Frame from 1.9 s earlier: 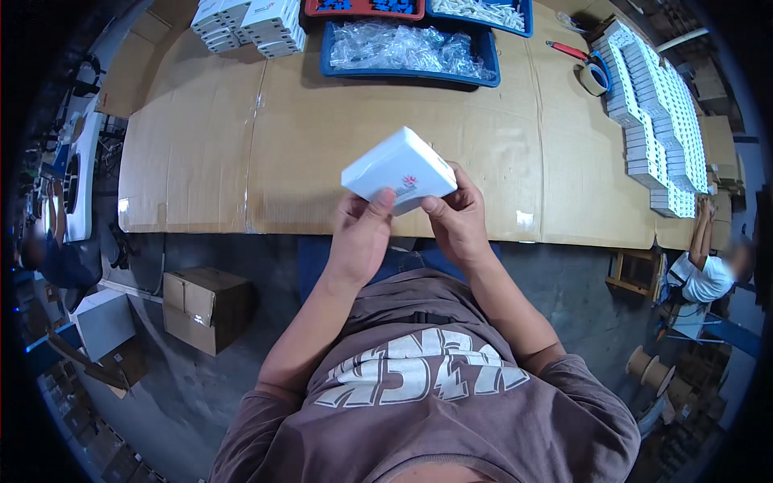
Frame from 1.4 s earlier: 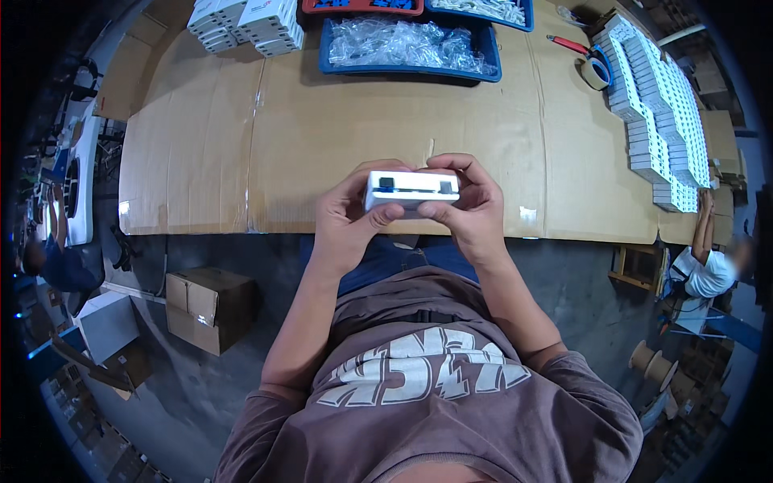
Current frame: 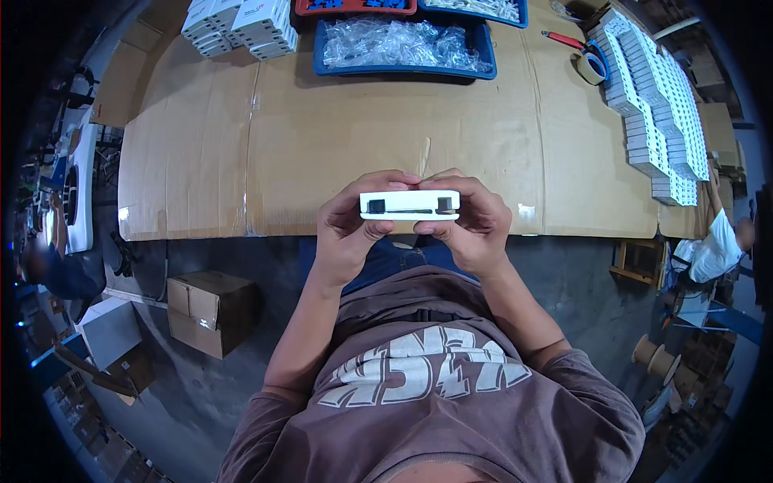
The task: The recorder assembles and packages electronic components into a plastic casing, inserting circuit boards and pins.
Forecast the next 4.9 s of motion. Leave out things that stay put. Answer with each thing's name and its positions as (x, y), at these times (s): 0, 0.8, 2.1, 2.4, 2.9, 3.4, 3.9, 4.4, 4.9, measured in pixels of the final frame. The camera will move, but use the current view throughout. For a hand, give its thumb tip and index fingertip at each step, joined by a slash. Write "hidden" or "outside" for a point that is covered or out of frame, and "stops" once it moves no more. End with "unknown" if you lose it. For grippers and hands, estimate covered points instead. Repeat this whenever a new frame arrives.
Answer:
white plastic casing with logo: (409, 205) (412, 200) (456, 173) (465, 141) (646, 122) (661, 112) (653, 110) hidden hidden
left hand: (394, 227)/(401, 190) (394, 222)/(393, 184) (411, 201)/(390, 160) (385, 189)/(379, 174) (383, 195)/(389, 171) (390, 190)/(384, 169) (392, 188)/(386, 169) (393, 186)/(388, 169) (374, 169)/(374, 157)
right hand: (414, 231)/(423, 190) (420, 221)/(428, 186) (415, 217)/(483, 124) (452, 176)/(484, 111) (632, 103)/(657, 118) (647, 99)/(673, 122) (642, 95)/(659, 110) (648, 114)/(662, 122) (506, 164)/(505, 156)

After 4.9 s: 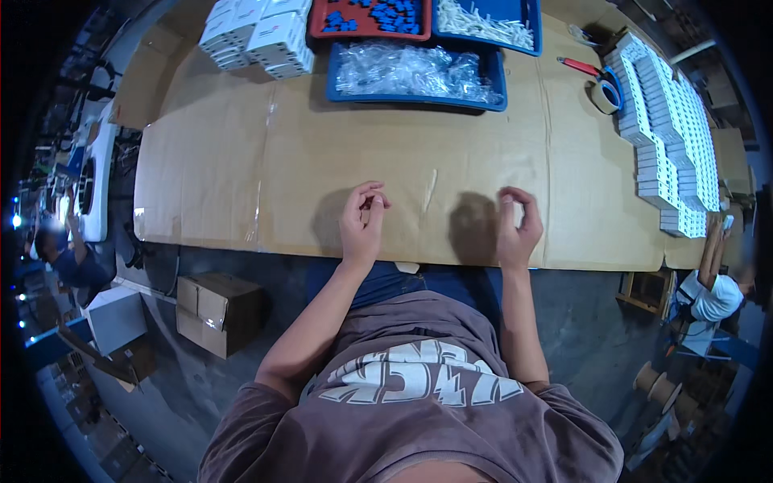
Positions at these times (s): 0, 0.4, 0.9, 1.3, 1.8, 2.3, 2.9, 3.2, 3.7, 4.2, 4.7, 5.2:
white plastic casing base: hidden hidden hidden hidden hidden hidden hidden hidden hidden outside (380, 156) (383, 196)
white plastic casing lid: hidden hidden hidden hidden hidden hidden hidden hidden hidden outside (395, 160) (393, 195)
left hand: (379, 198)/(380, 186) (280, 166)/(278, 157) (263, 154)/(254, 139) (263, 165)/(255, 143) (263, 165)/(258, 144) (262, 165)/(258, 144) (260, 164)/(258, 144) (263, 161)/(260, 142) (263, 158)/(258, 139) (260, 151)/(256, 138) (332, 135)/(363, 134) (370, 178)/(407, 178)
right hand: (509, 198)/(508, 190) (454, 168)/(449, 160) outside outside outside outside outside outside outside outside (398, 138)/(398, 118) (381, 230)/(383, 167)

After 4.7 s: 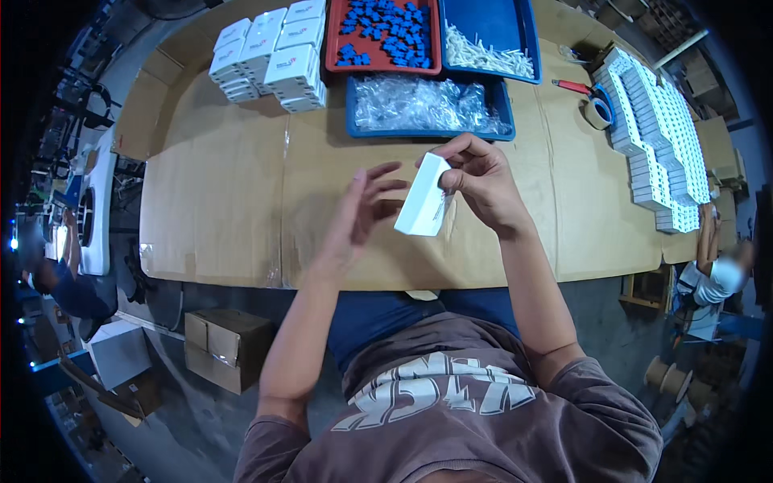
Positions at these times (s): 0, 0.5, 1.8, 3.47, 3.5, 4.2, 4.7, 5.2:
white plastic casing base: (420, 194) (419, 231) (422, 240) (409, 246) (410, 244) (416, 264) (413, 282) (418, 291)
white plastic casing lid: (435, 198) (428, 230) (431, 240) (421, 246) (421, 244) (424, 264) (423, 273) (430, 278)
left hand: (365, 173)/(390, 170) (407, 215)/(437, 212) (414, 230)/(436, 224) (427, 271)/(399, 221) (429, 270)/(398, 220) (435, 325)/(405, 222) (443, 352)/(400, 236) (439, 336)/(413, 251)
right hand: (438, 178)/(435, 158) (420, 263)/(419, 204) (441, 265)/(427, 214) (439, 273)/(429, 238) (440, 272)/(429, 237) (410, 265)/(413, 232) (415, 289)/(412, 238) (435, 291)/(417, 250)

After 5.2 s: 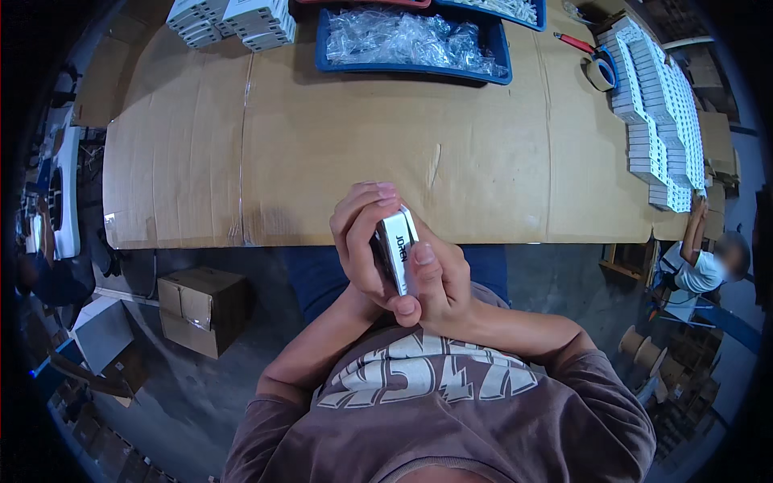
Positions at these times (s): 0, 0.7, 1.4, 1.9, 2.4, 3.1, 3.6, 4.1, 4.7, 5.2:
white plastic casing base: (395, 250) (356, 197) (381, 222) (380, 224) (349, 193) (361, 203) (369, 208) (366, 203) (381, 206) (403, 220)
white plastic casing lid: (411, 234) (379, 197) (398, 218) (396, 215) (369, 195) (373, 193) (384, 196) (381, 190) (403, 199) (414, 215)
left hand: (422, 308)/(389, 200) (351, 241)/(342, 148) (340, 185)/(399, 170) (340, 184)/(395, 167) (345, 212)/(338, 146) (373, 232)/(345, 159) (382, 236)/(362, 167) (386, 238)/(355, 166) (352, 174)/(406, 167) (378, 180)/(421, 174)
right hand: (416, 250)/(395, 198) (408, 230)/(401, 176) (390, 268)/(377, 179) (395, 261)/(376, 175) (400, 188)/(396, 156) (365, 214)/(371, 171) (387, 218)/(373, 196) (392, 211)/(373, 215) (394, 242)/(395, 162) (408, 252)/(401, 184)

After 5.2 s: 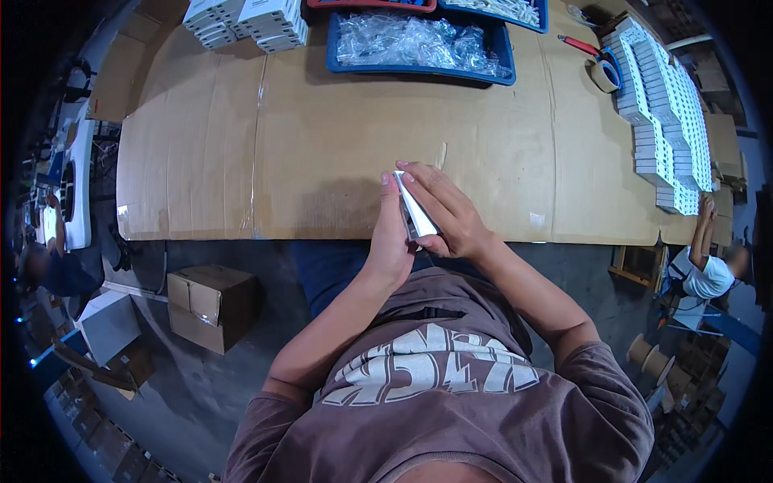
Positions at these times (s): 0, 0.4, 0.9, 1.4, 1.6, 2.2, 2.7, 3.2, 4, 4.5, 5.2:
white plastic casing base: (406, 211) (421, 222) (407, 180) (386, 167) stops
white plastic casing lid: (418, 208) (433, 217) (491, 151) (458, 158) (457, 159) (453, 171) stops
small clear plastic bag: hidden hidden hidden hidden hidden hidden hidden (465, 107) (393, 171) (401, 163) (398, 164)
left hand: (384, 174)/(426, 170) (393, 184)/(432, 184) (369, 162)/(397, 146) (379, 194)/(355, 143) (381, 193)/(360, 141) (382, 199)/(358, 146) (385, 195)/(357, 144) (396, 164)/(373, 130) (369, 153)/(371, 153) (416, 171)/(403, 167) (399, 172)/(394, 173)
right hand: (411, 244)/(406, 178) (445, 250)/(422, 179) (498, 148)/(488, 120) (462, 157)/(457, 121) (453, 183)/(450, 132) (493, 46)/(490, 41) (480, 37)/(474, 33) (474, 101)/(473, 96) (421, 173)/(415, 173) (418, 170)/(421, 161) (418, 178)/(415, 168)

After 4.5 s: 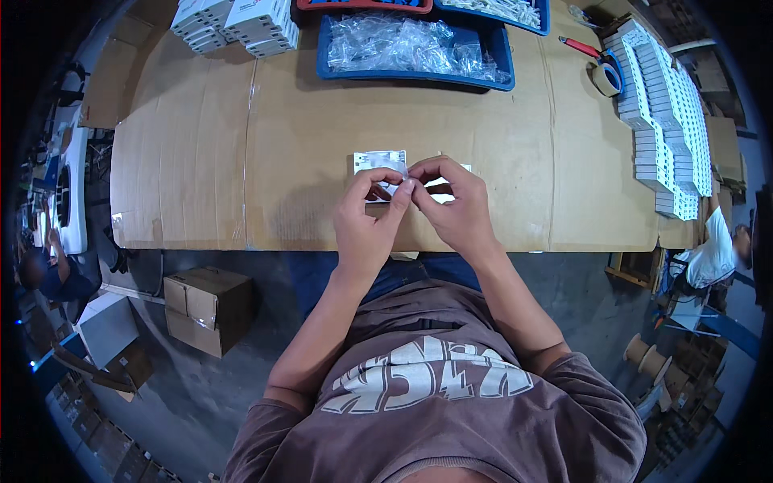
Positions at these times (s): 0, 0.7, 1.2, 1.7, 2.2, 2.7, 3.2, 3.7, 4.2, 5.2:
small clear plastic bag: (394, 175) (391, 176) (390, 179) (385, 176) (386, 177) (386, 172) (396, 166) (388, 191) (390, 200) (395, 212)
left hand: (409, 185)/(396, 179) (392, 184)/(387, 184) (390, 181)/(387, 183) (389, 185)/(384, 182) (388, 184)/(384, 183) (391, 185)/(389, 184) (402, 194)/(401, 189) (384, 179)/(390, 172) (405, 212)/(397, 165) (398, 199)/(409, 190)
right hand: (411, 182)/(414, 172) (411, 190)/(408, 180) (401, 198)/(398, 184) (403, 196)/(395, 178) (402, 196)/(396, 179) (401, 193)/(398, 181) (418, 174)/(418, 165) (405, 189)/(404, 174) (409, 191)/(406, 188) (416, 188)/(403, 179)

